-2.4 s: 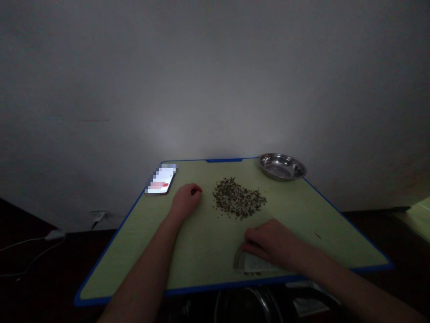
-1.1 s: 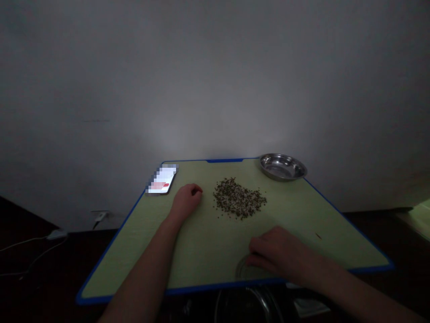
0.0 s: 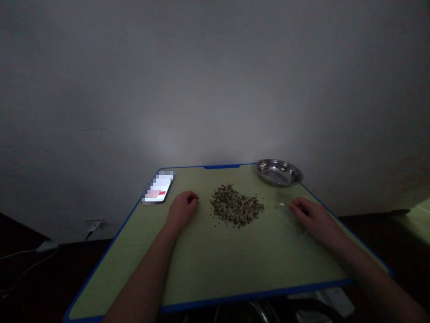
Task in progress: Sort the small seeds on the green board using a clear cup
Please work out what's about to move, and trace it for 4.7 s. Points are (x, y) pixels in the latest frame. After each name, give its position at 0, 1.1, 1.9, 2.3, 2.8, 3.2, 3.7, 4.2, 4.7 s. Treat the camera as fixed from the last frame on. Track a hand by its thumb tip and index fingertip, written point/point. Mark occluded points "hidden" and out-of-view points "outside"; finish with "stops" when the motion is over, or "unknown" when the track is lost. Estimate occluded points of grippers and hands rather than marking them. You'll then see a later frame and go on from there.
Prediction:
clear semicircular plastic scraper: (290, 220) (236, 177) (232, 180) (234, 182) (239, 183) (247, 185) (253, 188) (259, 193) (265, 199)
right hand: (290, 206)/(292, 213) (234, 168)/(232, 166) (231, 169)/(229, 169) (234, 172)/(231, 171) (240, 176)/(238, 175) (249, 178)/(245, 178) (256, 183)/(252, 183) (261, 187)/(258, 187) (268, 193)/(266, 197)

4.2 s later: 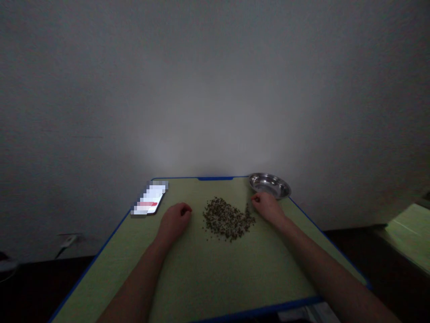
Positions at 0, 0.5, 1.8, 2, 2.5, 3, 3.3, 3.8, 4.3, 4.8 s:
clear semicircular plastic scraper: (251, 206) (257, 212) (261, 223) (261, 225) (286, 223) (278, 215) (284, 230) (284, 255) (262, 257) (270, 254)
right hand: (254, 201)/(251, 200) (260, 207)/(258, 211) (269, 224)/(273, 229) (268, 226)/(271, 232) (291, 218)/(283, 214) (284, 212)/(278, 211) (288, 224)/(281, 223) (285, 248)/(277, 239) (265, 249)/(259, 241) (275, 245)/(270, 245)

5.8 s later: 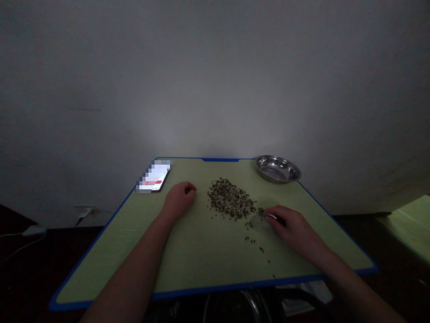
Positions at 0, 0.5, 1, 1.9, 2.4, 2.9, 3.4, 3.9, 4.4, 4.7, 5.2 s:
clear semicircular plastic scraper: (262, 223) (260, 220) (262, 221) (257, 222) (257, 224) (256, 225) (261, 236) (277, 251) (263, 252) (258, 252) (252, 238)
right hand: (268, 217)/(262, 216) (267, 215)/(261, 213) (269, 216)/(263, 215) (264, 216)/(257, 216) (264, 219)/(258, 219) (263, 220)/(256, 219) (266, 229)/(260, 229) (282, 247)/(275, 238) (267, 243)/(263, 232) (262, 242)/(258, 230) (255, 227)/(247, 220)

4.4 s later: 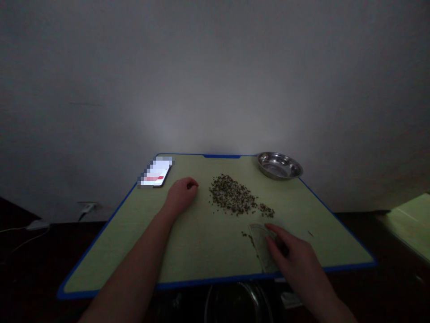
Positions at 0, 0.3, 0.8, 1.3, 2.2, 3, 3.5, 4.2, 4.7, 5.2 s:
clear semicircular plastic scraper: (263, 246) (258, 246) (252, 232) (249, 241) (251, 259) (252, 261) (289, 219) (232, 212) (230, 193) (228, 195)
pile of small mixed seeds: (232, 196) (232, 196) (232, 196) (232, 196) (232, 196) (232, 196) (232, 196) (228, 193) (225, 190) (225, 189)
right hand: (268, 238)/(264, 227) (263, 236)/(259, 225) (256, 222)/(247, 216) (249, 232)/(241, 228) (249, 247)/(239, 245) (255, 249)/(247, 248) (293, 214)/(291, 217) (237, 208)/(237, 209) (227, 187)/(229, 187) (228, 188)/(230, 190)

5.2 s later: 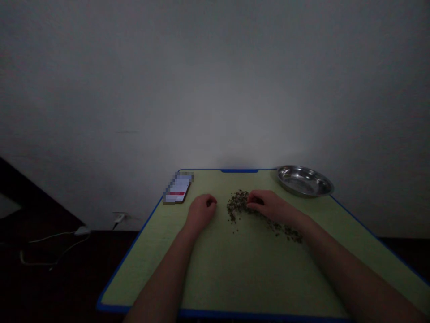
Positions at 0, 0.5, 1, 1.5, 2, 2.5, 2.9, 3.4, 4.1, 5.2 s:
clear semicircular plastic scraper: (249, 213) (247, 213) (247, 213) (248, 219) (245, 219) (245, 212) (245, 219) (241, 209) (240, 208) (224, 181)
pile of small mixed seeds: (245, 205) (243, 206) (243, 206) (243, 205) (243, 206) (240, 204) (241, 205) (236, 204) (234, 201) (232, 199)
left hand: (211, 204)/(215, 204) (200, 195)/(191, 185) (209, 191)/(206, 191) (210, 197)/(211, 200) (212, 199)/(213, 201) (212, 199)/(213, 201) (212, 199)/(214, 201) (213, 199)/(213, 202) (208, 194)/(210, 196) (200, 189)/(201, 190)
right hand: (248, 205)/(250, 207) (246, 207)/(248, 209) (249, 205)/(248, 207) (250, 214)/(248, 216) (245, 213)/(244, 214) (244, 203)/(244, 204) (247, 212)/(247, 215) (238, 204)/(239, 204) (237, 202)/(237, 202) (222, 177)/(223, 174)

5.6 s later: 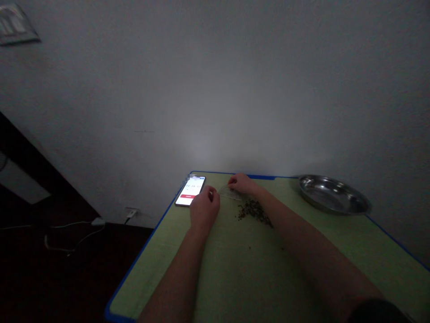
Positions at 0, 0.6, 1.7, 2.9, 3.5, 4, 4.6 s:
clear semicircular plastic scraper: (229, 191) (231, 202) (229, 216) (226, 227) (228, 231) (245, 245) (267, 242)
right hand: (231, 187)/(229, 188) (224, 195)/(223, 195) (219, 210)/(214, 210) (219, 220)/(213, 221) (226, 221)/(221, 222) (240, 236)/(235, 238) (264, 230)/(260, 231)

